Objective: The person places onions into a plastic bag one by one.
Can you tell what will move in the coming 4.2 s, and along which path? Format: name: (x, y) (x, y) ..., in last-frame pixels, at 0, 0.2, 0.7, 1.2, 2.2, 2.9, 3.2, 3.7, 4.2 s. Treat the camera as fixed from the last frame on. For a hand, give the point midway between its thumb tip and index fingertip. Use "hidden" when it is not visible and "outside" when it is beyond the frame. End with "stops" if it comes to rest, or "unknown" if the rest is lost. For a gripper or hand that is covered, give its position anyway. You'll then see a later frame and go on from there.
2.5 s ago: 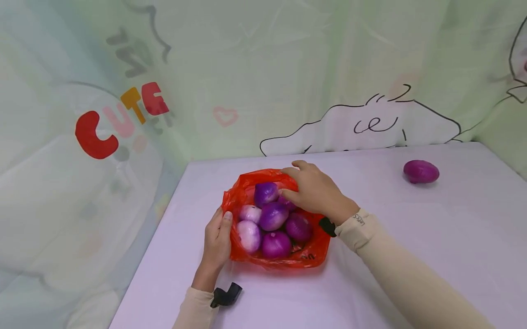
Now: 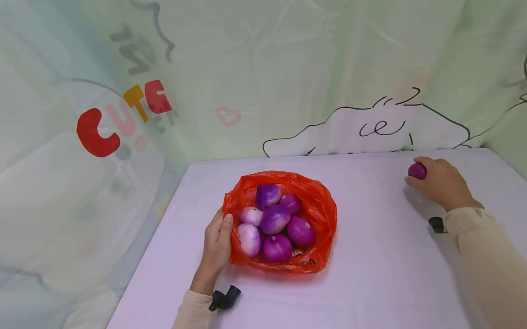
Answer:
purple onion: (421, 171) (416, 169) (394, 172) (371, 180) (311, 202) (264, 201) (257, 201) stops
right hand: (424, 170) (419, 167) (394, 168) (371, 177) (312, 199) (268, 197) (262, 199) (262, 200) (265, 205)

